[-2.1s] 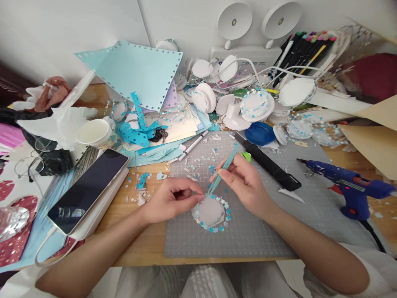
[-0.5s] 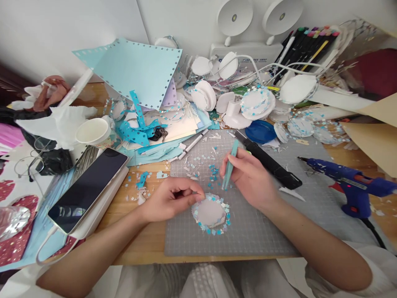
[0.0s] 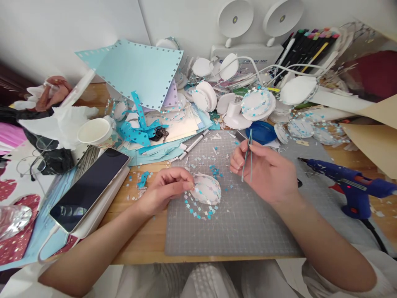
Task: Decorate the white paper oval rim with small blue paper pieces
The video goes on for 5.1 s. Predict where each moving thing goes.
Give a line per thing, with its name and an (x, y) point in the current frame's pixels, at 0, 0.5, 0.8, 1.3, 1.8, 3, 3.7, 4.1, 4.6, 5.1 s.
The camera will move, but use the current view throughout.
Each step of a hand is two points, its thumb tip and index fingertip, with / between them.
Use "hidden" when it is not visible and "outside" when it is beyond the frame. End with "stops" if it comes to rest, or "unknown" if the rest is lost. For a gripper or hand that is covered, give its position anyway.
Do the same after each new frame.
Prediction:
white paper oval with blue decorated rim: (205, 193) (204, 192) (205, 197) (206, 201) (204, 196) (217, 204) (200, 167) (200, 169) (188, 213) (197, 205)
teal tweezers: (248, 156) (232, 178) (235, 182) (252, 160) (238, 195) (252, 161) (239, 165) (246, 168) (255, 173) (231, 178)
left hand: (193, 184)/(191, 189) (192, 183)/(190, 188) (194, 189)/(191, 194) (194, 191)/(190, 196) (194, 187)/(192, 192) (193, 198)/(194, 203) (170, 169)/(168, 176) (172, 165)/(172, 171) (184, 181)/(185, 189) (187, 182)/(189, 192)
right hand: (248, 145)/(247, 152) (216, 197)/(215, 190) (213, 193)/(215, 198) (233, 163)/(230, 169) (210, 203)/(209, 205) (233, 161)/(232, 171) (227, 154)/(219, 167) (244, 174)/(246, 196) (283, 126)/(284, 142) (217, 174)/(217, 184)

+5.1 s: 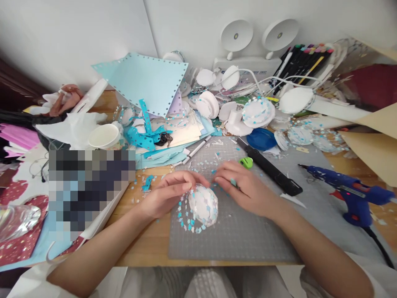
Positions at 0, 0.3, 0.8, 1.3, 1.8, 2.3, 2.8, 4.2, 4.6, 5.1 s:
white paper oval with blue decorated rim: (202, 207) (200, 205) (200, 202) (197, 206) (202, 229) (208, 219) (208, 219) (208, 219) (206, 202) (210, 204)
teal tweezers: (233, 182) (255, 179) (255, 227) (274, 207) (262, 186) (237, 183) (230, 188) (256, 173) (241, 164) (258, 147)
left hand: (191, 184)/(193, 194) (193, 187)/(195, 195) (193, 185)/(194, 193) (196, 186)/(194, 194) (211, 211)/(213, 217) (202, 196)/(209, 185) (197, 187)/(199, 188) (182, 172)/(181, 180) (212, 225)/(212, 188) (213, 229)/(214, 190)
right hand: (219, 178)/(220, 187) (256, 164)/(238, 182) (255, 240)/(226, 228) (290, 210)/(265, 207) (258, 185)/(244, 181) (240, 187)/(230, 189) (229, 192)/(221, 193) (258, 163)/(243, 171) (252, 151)/(245, 162) (265, 142)/(265, 150)

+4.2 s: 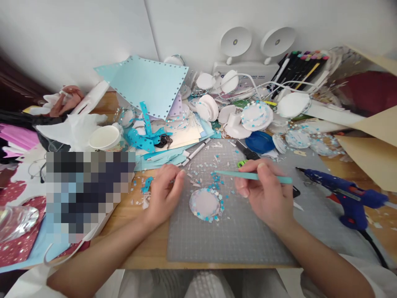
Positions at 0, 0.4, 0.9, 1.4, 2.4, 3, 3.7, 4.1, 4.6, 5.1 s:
white paper oval with blue decorated rim: (205, 204) (205, 205) (209, 206) (209, 199) (210, 203) (204, 203) (202, 213) (198, 217) (198, 221) (198, 221)
teal tweezers: (254, 176) (240, 168) (256, 151) (249, 185) (244, 192) (239, 185) (266, 165) (259, 164) (238, 182) (233, 189)
left hand: (182, 174)/(181, 183) (212, 228)/(212, 190) (212, 232)/(213, 193) (210, 222)/(209, 190) (206, 204)/(207, 205) (201, 195)/(202, 197) (207, 199)/(209, 202) (207, 202)/(207, 205) (197, 186)/(202, 177) (192, 179)/(192, 183)
right hand: (257, 167)/(242, 175) (251, 155)/(244, 165) (263, 146)/(264, 154) (224, 186)/(228, 199) (215, 195)/(220, 205) (214, 186)/(217, 198) (271, 146)/(242, 165) (243, 154)/(237, 157) (221, 185)/(227, 176) (222, 194)/(227, 188)

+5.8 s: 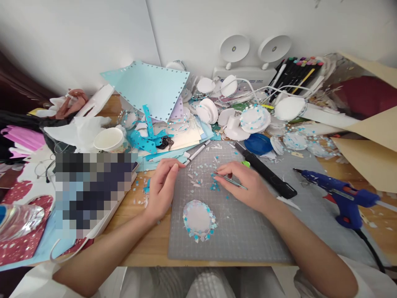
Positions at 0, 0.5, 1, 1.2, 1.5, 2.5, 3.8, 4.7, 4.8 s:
teal tweezers: (230, 179) (227, 177) (229, 176) (227, 176) (227, 175) (224, 179) (228, 181) (207, 205) (201, 207)
left hand: (177, 166)/(185, 169) (176, 170)/(184, 172) (178, 171)/(186, 176) (178, 171)/(186, 176) (178, 171)/(185, 177) (197, 188)/(200, 184) (197, 183)/(198, 185) (191, 187)/(192, 203) (192, 188)/(192, 205)
right hand: (219, 180)/(220, 180) (216, 176)/(220, 178) (218, 174)/(226, 176) (216, 175)/(221, 172) (215, 174)/(222, 172) (220, 172)/(231, 173) (224, 176)/(238, 175) (201, 210)/(205, 228) (194, 207)/(195, 222)

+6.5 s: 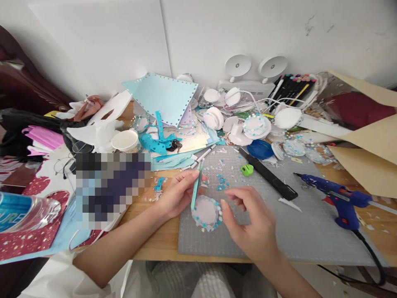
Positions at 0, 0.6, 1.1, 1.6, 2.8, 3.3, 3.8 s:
teal tweezers: (197, 186) (188, 192) (194, 201) (193, 199) stops
blue hot glue gun: (337, 193) (337, 193) hidden hidden (259, 172) stops
left hand: (199, 173)/(202, 179) (201, 178)/(198, 187) (210, 191)/(205, 200) (209, 188)/(205, 196) (208, 190)/(202, 197) (208, 191)/(201, 198) (208, 191)/(199, 199)
right hand: (224, 203)/(224, 195) (262, 200)/(263, 200) unknown

